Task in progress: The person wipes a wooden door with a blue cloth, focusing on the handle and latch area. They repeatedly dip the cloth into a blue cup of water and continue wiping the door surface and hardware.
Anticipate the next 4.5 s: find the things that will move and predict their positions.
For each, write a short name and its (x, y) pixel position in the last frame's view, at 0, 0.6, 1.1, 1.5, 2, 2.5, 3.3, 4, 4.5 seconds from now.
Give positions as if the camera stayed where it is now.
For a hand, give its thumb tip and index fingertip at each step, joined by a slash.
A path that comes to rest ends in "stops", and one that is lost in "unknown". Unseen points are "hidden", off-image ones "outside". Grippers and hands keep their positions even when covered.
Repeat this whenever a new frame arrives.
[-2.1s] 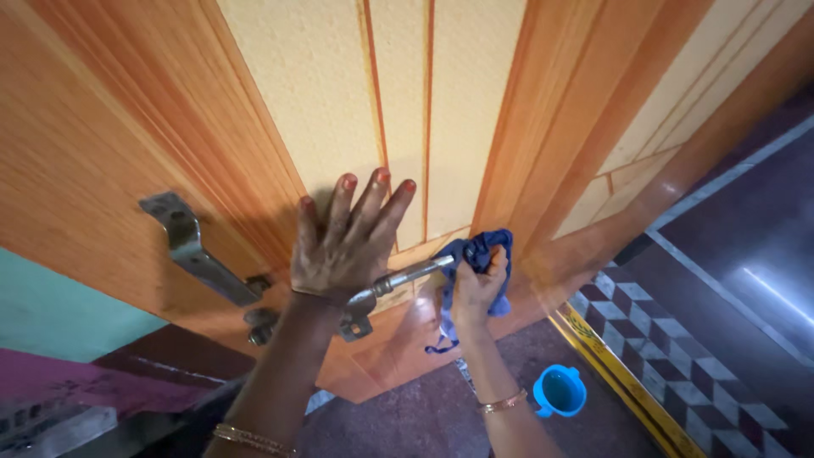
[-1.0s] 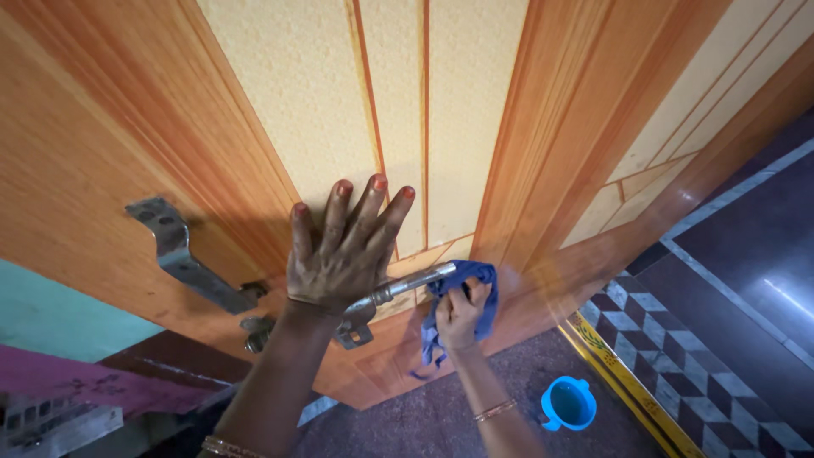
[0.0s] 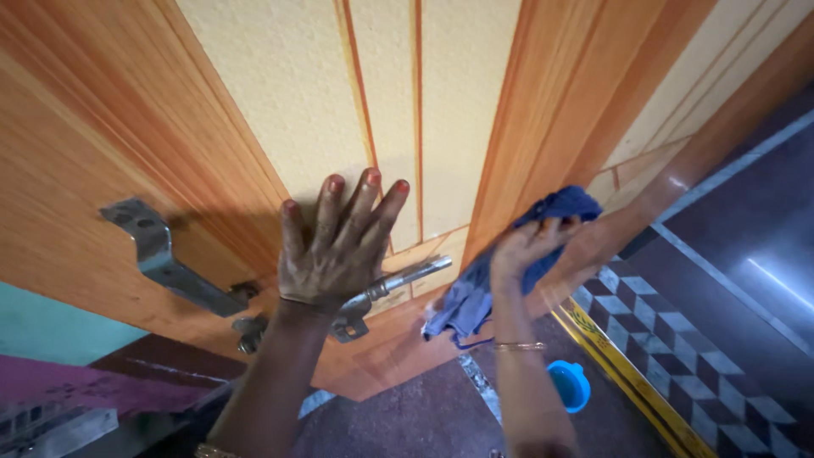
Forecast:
blue cloth: (511, 265) (507, 253) (522, 204) (503, 230) (509, 230) (505, 239) (464, 248) stops
metal sliding door bolt: (369, 291) (369, 291) (369, 291) (369, 291) (369, 291) (368, 283) (355, 273) (334, 288) (334, 288)
left hand: (382, 224)/(401, 183) (387, 212)/(412, 171) (386, 218)/(405, 171) (402, 225)/(404, 182) (366, 212)/(402, 173) (356, 212)/(396, 168) (373, 219)/(392, 178) stops
right hand: (535, 219)/(545, 207) (519, 206)/(541, 203) (425, 239)/(415, 225) (452, 241)/(441, 235) (449, 233)/(439, 224) (457, 234)/(453, 224) (437, 230)/(457, 229) (444, 220)/(462, 209) (448, 218)/(466, 212)

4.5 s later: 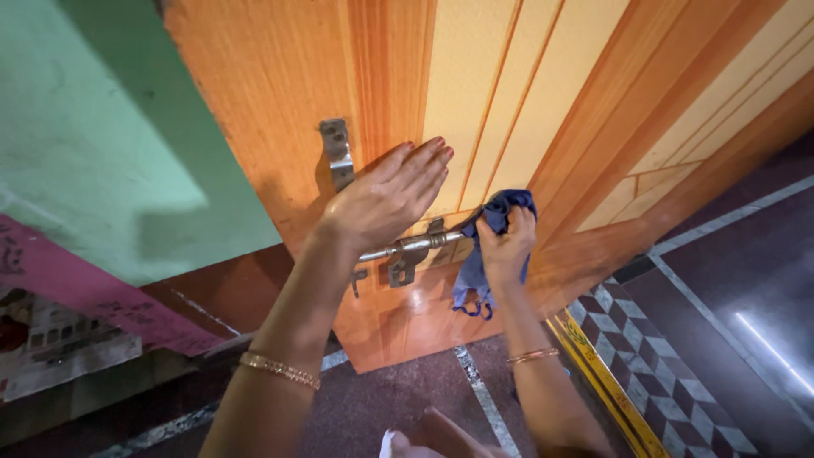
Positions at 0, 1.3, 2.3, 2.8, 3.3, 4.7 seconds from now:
blue cloth: (490, 248) (438, 284) (451, 258) (495, 229) (479, 251) (480, 235)
left hand: (423, 198)/(442, 159) (427, 199)/(442, 166) (429, 197)/(436, 166) (439, 194)/(453, 160) (434, 195)/(448, 162) (429, 136)/(423, 94)
right hand: (482, 215)/(500, 211) (471, 237)/(473, 235) (421, 262)/(422, 251) (450, 249)/(438, 236) (457, 251)/(439, 248) (462, 243)/(439, 240)

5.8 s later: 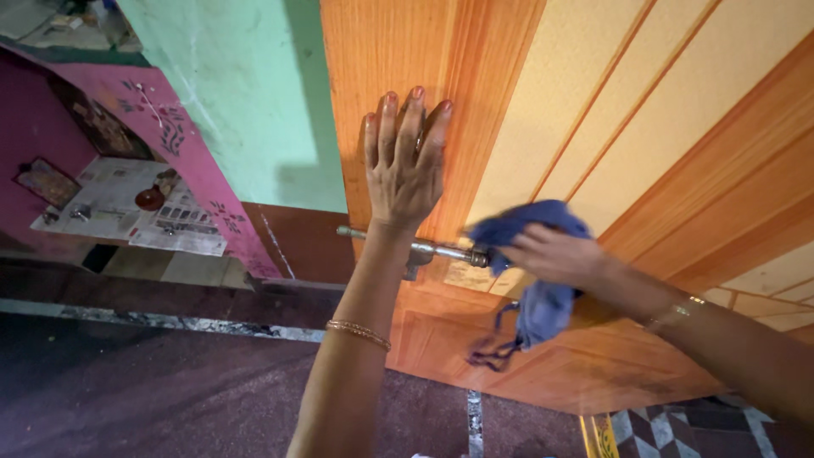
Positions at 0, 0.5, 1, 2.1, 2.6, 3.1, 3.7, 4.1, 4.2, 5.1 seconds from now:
blue cloth: (541, 261) (555, 288) (520, 270) (694, 303) (713, 297) (732, 275) (730, 257) (738, 259) (762, 263) (633, 342)
left hand: (439, 139)/(446, 105) (436, 137)/(450, 107) (426, 143)/(429, 114) (391, 166)/(384, 131) (367, 165)/(364, 151) (642, 284)/(623, 270) (783, 355)/(799, 359) (783, 347)/(750, 343) (744, 313)/(729, 284) (589, 354)/(590, 319)
right hand: (535, 258)/(495, 240) (587, 287)/(557, 268) (519, 266)/(503, 256) (692, 272)/(704, 275) outside (804, 229)/(804, 241) (766, 217)/(783, 224) (735, 226)/(760, 231) (742, 230)/(770, 232) (747, 319)/(679, 289)

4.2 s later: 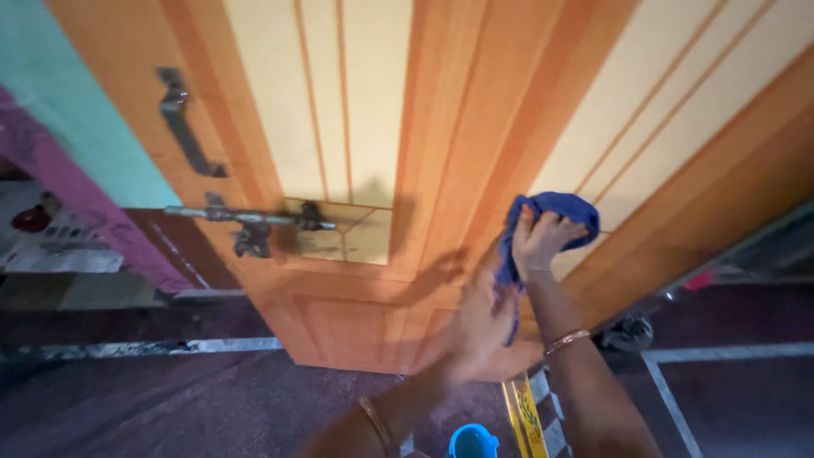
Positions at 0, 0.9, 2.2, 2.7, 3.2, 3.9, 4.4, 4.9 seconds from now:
blue cloth: (541, 235) (414, 330) (470, 263) (484, 252) (471, 270) (517, 275) (527, 270) (535, 268)
left hand: (515, 284)/(505, 259) (382, 348)/(384, 312) (490, 256)/(514, 238) (508, 245)/(539, 231) (503, 271)/(525, 254) (541, 276)/(565, 257) (555, 276)/(578, 256) (566, 270)/(586, 248)
right hand: (525, 208)/(545, 208) (492, 294)/(444, 272) (518, 262)/(528, 243) (540, 261)/(553, 240) (529, 283)/(544, 263) (582, 274)/(610, 261) (594, 265)/(617, 252) (603, 263)/(623, 244)

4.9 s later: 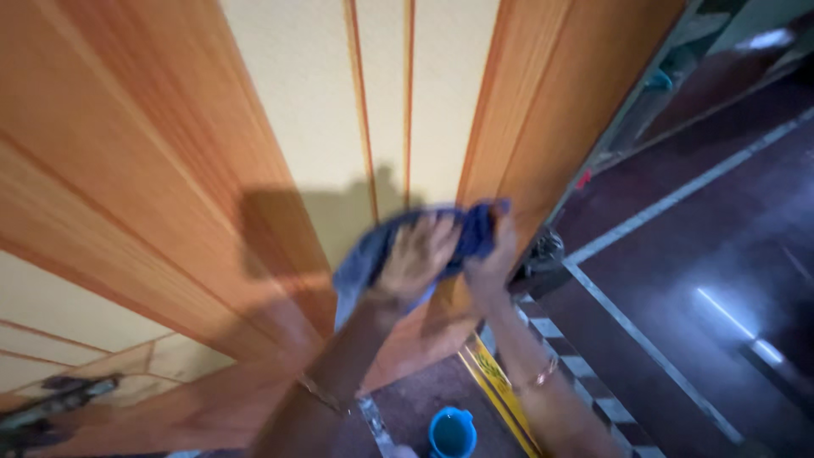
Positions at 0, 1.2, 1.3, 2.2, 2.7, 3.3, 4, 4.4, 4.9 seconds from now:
blue cloth: (413, 254) (422, 272) (434, 258) (456, 275) (490, 239) (528, 207) (478, 293) (482, 229) (493, 186)
left hand: (442, 247)/(454, 220) (451, 269)/(460, 253) (466, 248)/(477, 230) (489, 279)/(492, 265) (495, 252)/(503, 233) (524, 207)/(532, 181) (494, 298)/(487, 281) (501, 226)/(491, 200) (500, 195)/(513, 146)
right hand: (472, 230)/(484, 206) (483, 265)/(488, 246) (508, 241)/(521, 217) (506, 270)/(521, 239) (526, 222)/(531, 185) (559, 165)/(557, 135) (503, 255)/(487, 237) (511, 175)/(554, 115) (517, 128)/(562, 83)

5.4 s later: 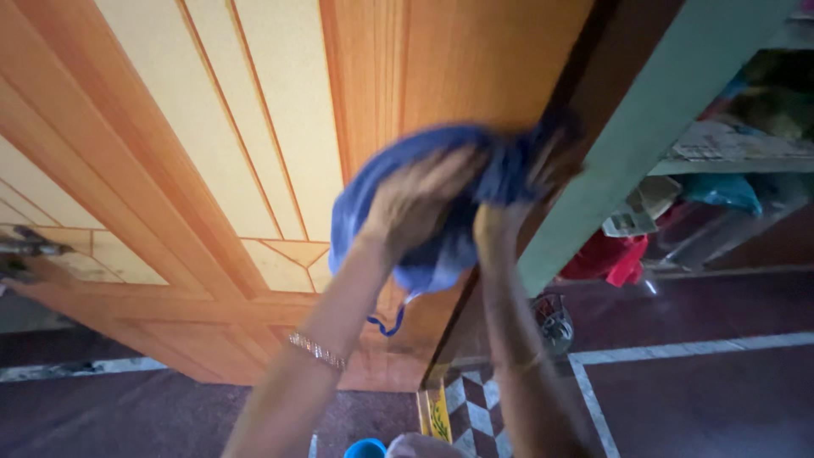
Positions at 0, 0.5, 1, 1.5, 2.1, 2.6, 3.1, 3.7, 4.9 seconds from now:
blue cloth: (439, 204) (440, 240) (432, 260) (437, 247) (475, 126) (430, 233) (415, 285) (392, 287) (297, 154)
left hand: (438, 201)/(475, 164) (450, 235)/(490, 204) (452, 260)/(474, 232) (451, 247)/(467, 208) (495, 113)/(507, 48) (443, 221)/(455, 186) (438, 283)/(428, 257) (416, 289)/(410, 261) (335, 125)/(308, 60)
right hand: (495, 167)/(517, 148) (506, 214)/(523, 195) (492, 228)/(517, 206) (490, 196)/(527, 180) (529, 16)/outside (492, 169)/(505, 136) (449, 274)/(429, 233) (406, 293)/(403, 256) (299, 51)/outside

